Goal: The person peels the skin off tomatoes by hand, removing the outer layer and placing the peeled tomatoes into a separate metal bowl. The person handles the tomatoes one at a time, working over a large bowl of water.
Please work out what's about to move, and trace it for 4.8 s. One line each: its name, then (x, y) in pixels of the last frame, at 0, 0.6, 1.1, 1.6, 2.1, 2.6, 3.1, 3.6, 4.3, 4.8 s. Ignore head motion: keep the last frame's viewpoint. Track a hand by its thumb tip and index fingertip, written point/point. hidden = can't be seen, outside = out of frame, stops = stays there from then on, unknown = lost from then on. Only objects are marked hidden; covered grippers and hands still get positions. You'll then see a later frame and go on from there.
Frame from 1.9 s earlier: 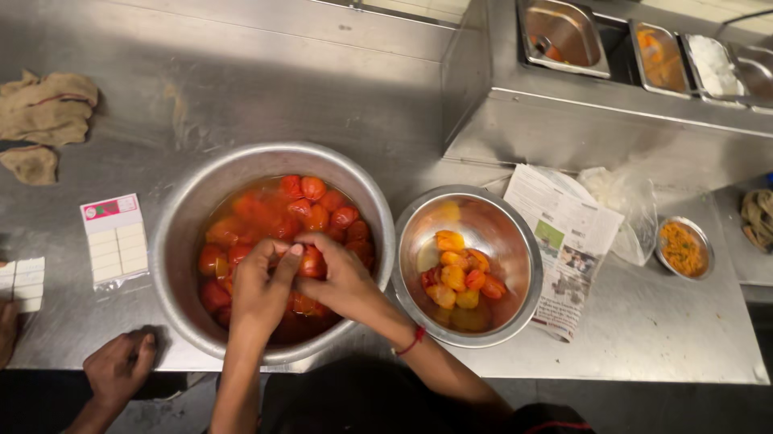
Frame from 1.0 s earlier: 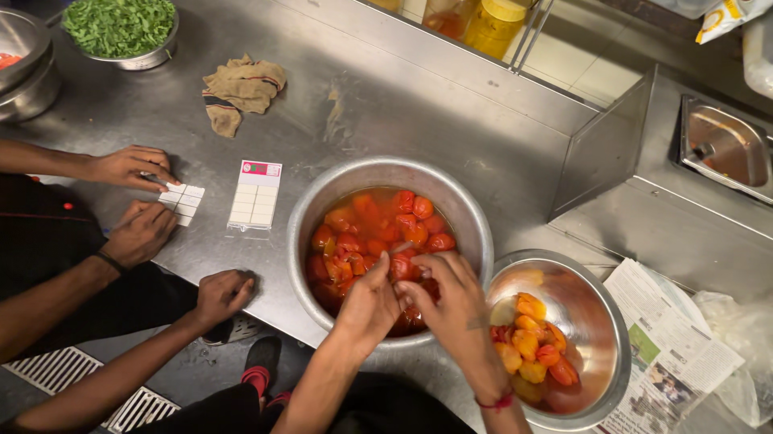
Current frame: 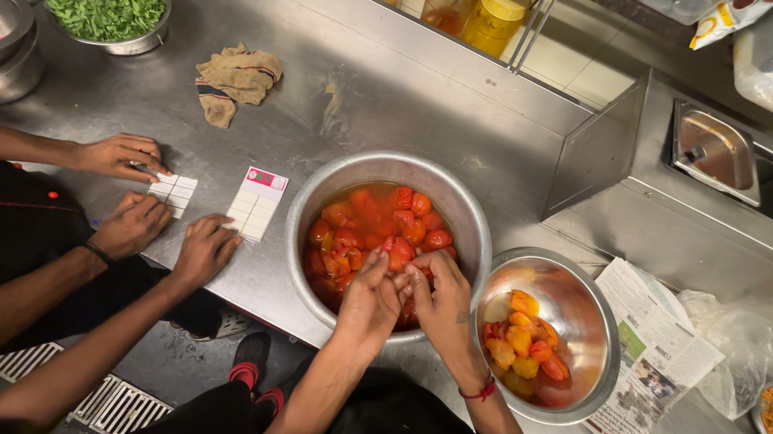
red tomato: (397, 254) (395, 272) (401, 263) (381, 278) (391, 290) (366, 267) (521, 294) (521, 330) (521, 377) (521, 377)
red-orange tomato: hidden hidden hidden hidden hidden hidden hidden hidden (394, 236) (400, 277)
left hand: (383, 255)/(392, 247) (387, 254)/(407, 257) (389, 253)/(409, 248) (375, 252)/(391, 254) (390, 259)/(402, 259) (350, 245)/(370, 246) (366, 254)/(354, 233) (353, 238)/(355, 231) (411, 225)/(401, 213) (394, 254)/(406, 252)
right hand: (411, 266)/(416, 264) (457, 261)/(452, 255) (399, 284)/(414, 266) (411, 295)/(413, 274) (424, 272)/(422, 271) (407, 288)/(412, 250) (519, 307)/(525, 289) (519, 346)/(531, 326) (474, 338)/(478, 296) (414, 280)/(417, 271)

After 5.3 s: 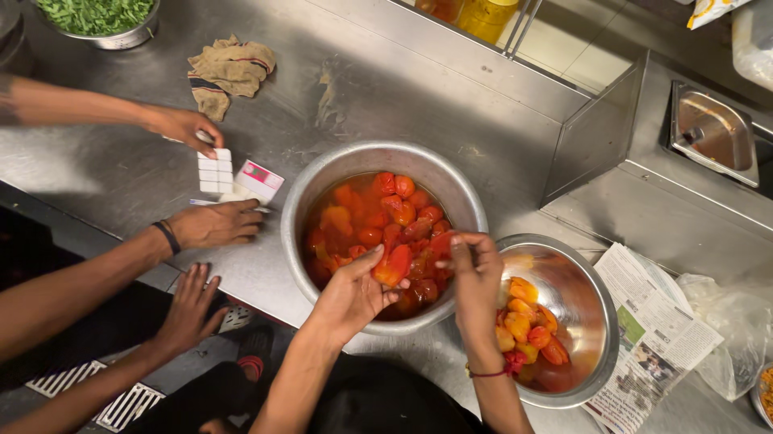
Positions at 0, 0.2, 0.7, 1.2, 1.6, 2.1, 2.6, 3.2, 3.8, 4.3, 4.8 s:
red-orange tomato: (391, 268) (387, 261) (401, 262) (396, 247) (381, 247) (383, 263) (381, 255) (389, 265) (375, 263) (407, 268) hidden
left hand: (377, 248)/(397, 248) (381, 253)/(391, 247) (395, 250)/(408, 253) (399, 250)/(407, 233) (385, 246)/(400, 235) (372, 241)/(387, 232) (375, 243)/(397, 241) (382, 247)/(401, 239) (366, 241)/(382, 242) (396, 250)/(403, 255) (369, 257)/(362, 250)
right hand: (456, 238)/(451, 238) (454, 247)/(452, 239) (421, 259)/(420, 259) (481, 257)/(483, 250) (399, 266)/(402, 261) (467, 252)/(463, 252) (393, 272)/(403, 257) (460, 248)/(453, 250) (401, 263)/(398, 252) (400, 288)/(407, 250) (437, 266)/(438, 238)

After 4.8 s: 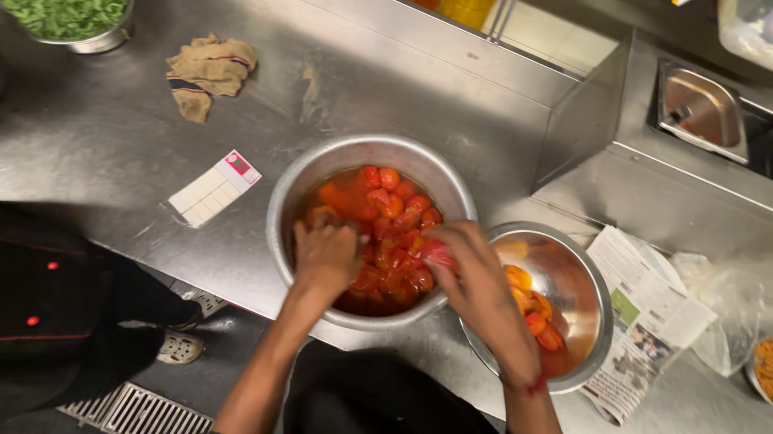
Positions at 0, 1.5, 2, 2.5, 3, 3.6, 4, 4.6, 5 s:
red-orange tomato: hidden hidden hidden (408, 257) (407, 264) (394, 278) (531, 316) (537, 304) (537, 304)
yellow-orange tomato: hidden (335, 236) (336, 242) (335, 236) (339, 244) (344, 245) (362, 243) (387, 263) (383, 275)
left hand: (360, 254)/(352, 247) (330, 247)/(330, 220) (338, 260)/(336, 227) (346, 248)/(336, 225) (348, 255)/(337, 229) (351, 254)/(348, 226) (354, 236)/(355, 228) (375, 260)/(371, 258) (366, 261)/(378, 254)
right hand: (429, 261)/(430, 233) (395, 295)/(403, 281) (405, 303)/(405, 298) (393, 276)/(396, 260) (385, 267)/(397, 267) (388, 270)/(386, 262) (518, 307)/(533, 287) (391, 277)/(393, 273) (457, 245)/(455, 245)

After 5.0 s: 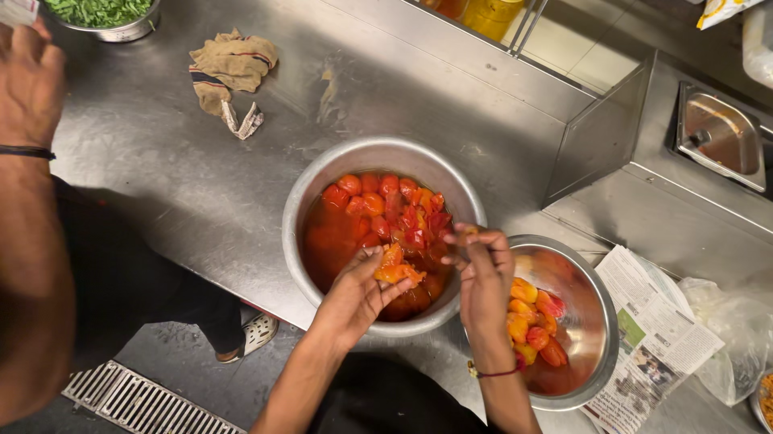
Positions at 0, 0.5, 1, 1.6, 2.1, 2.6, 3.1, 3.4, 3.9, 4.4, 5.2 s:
yellow-orange tomato: (394, 266) (395, 257) (405, 265) (391, 249) (388, 248) (384, 244) (387, 246) (388, 244) (389, 245) (396, 257) (380, 253)
left hand: (378, 251)/(389, 245) (389, 252)/(398, 248) (392, 258)/(408, 254) (390, 254)/(403, 248) (378, 250)/(395, 246) (378, 243)/(394, 239) (369, 239)/(394, 235) (373, 242)/(391, 236) (378, 245)/(392, 235) (399, 262)/(409, 247) (368, 240)/(386, 234)
right hand: (469, 241)/(467, 240) (415, 267)/(418, 259) (445, 245)/(434, 236) (404, 270)/(408, 263) (409, 276)/(412, 275) (401, 267)/(407, 253) (430, 256)/(431, 257) (424, 264)/(421, 258) (413, 269)/(411, 264) (423, 250)/(420, 247) (391, 274)/(399, 256)

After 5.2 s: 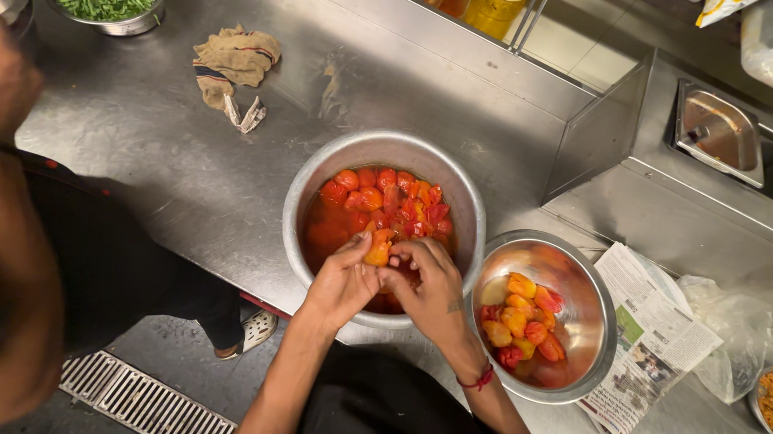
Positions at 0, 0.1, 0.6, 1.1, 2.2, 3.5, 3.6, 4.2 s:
yellow-orange tomato: (378, 248) (383, 248) (396, 256) (385, 249) (379, 252) (385, 252) (390, 251) (432, 262)
left hand: (367, 235)/(384, 230) (371, 236)/(390, 233) (392, 247)/(408, 239) (383, 242)/(396, 237) (373, 237)/(391, 231) (365, 224)/(391, 228) (369, 226)/(394, 226) (414, 266)/(423, 248)
right hand: (389, 268)/(397, 251) (391, 267)/(400, 253) (452, 235)/(453, 232) (399, 267)/(407, 253) (393, 266)/(400, 246) (409, 267)/(415, 237) (394, 276)/(405, 237) (450, 255)/(438, 254)

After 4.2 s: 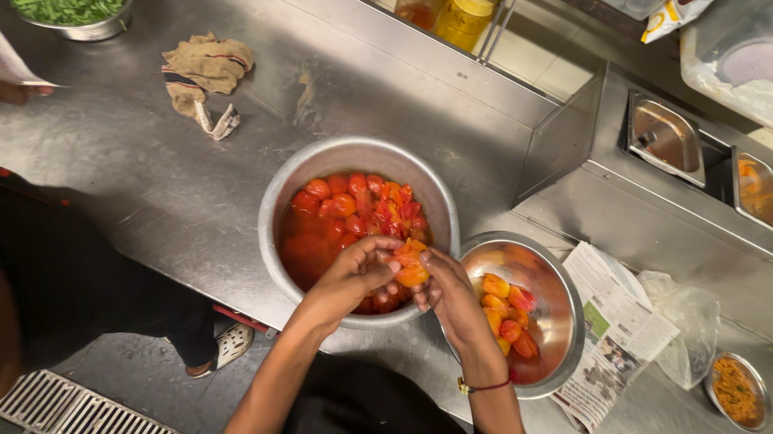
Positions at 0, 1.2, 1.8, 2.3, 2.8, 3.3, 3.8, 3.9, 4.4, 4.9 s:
yellow-orange tomato: (411, 263) (512, 313) stops
small orange-red tomato: hidden hidden (346, 220) (386, 241) (366, 252) (368, 259) (367, 261) (363, 250) stops
left hand: (393, 268)/(402, 249) (311, 200)/(309, 199) (352, 226)/(359, 215) (374, 249)/(383, 243) (352, 235)/(379, 244) (362, 242)/(371, 248) (363, 245)/(373, 244) (358, 243)/(371, 230) (353, 241)/(362, 242) (355, 242)/(359, 240)
right hand: (428, 256)/(416, 255) (404, 298)/(398, 282) (389, 257)/(384, 239) (385, 245)/(395, 216) (368, 270)/(374, 248) (382, 257)/(384, 256) (434, 235)/(434, 234) (416, 244)/(417, 240) (371, 259)/(367, 255) (368, 259)/(367, 254)

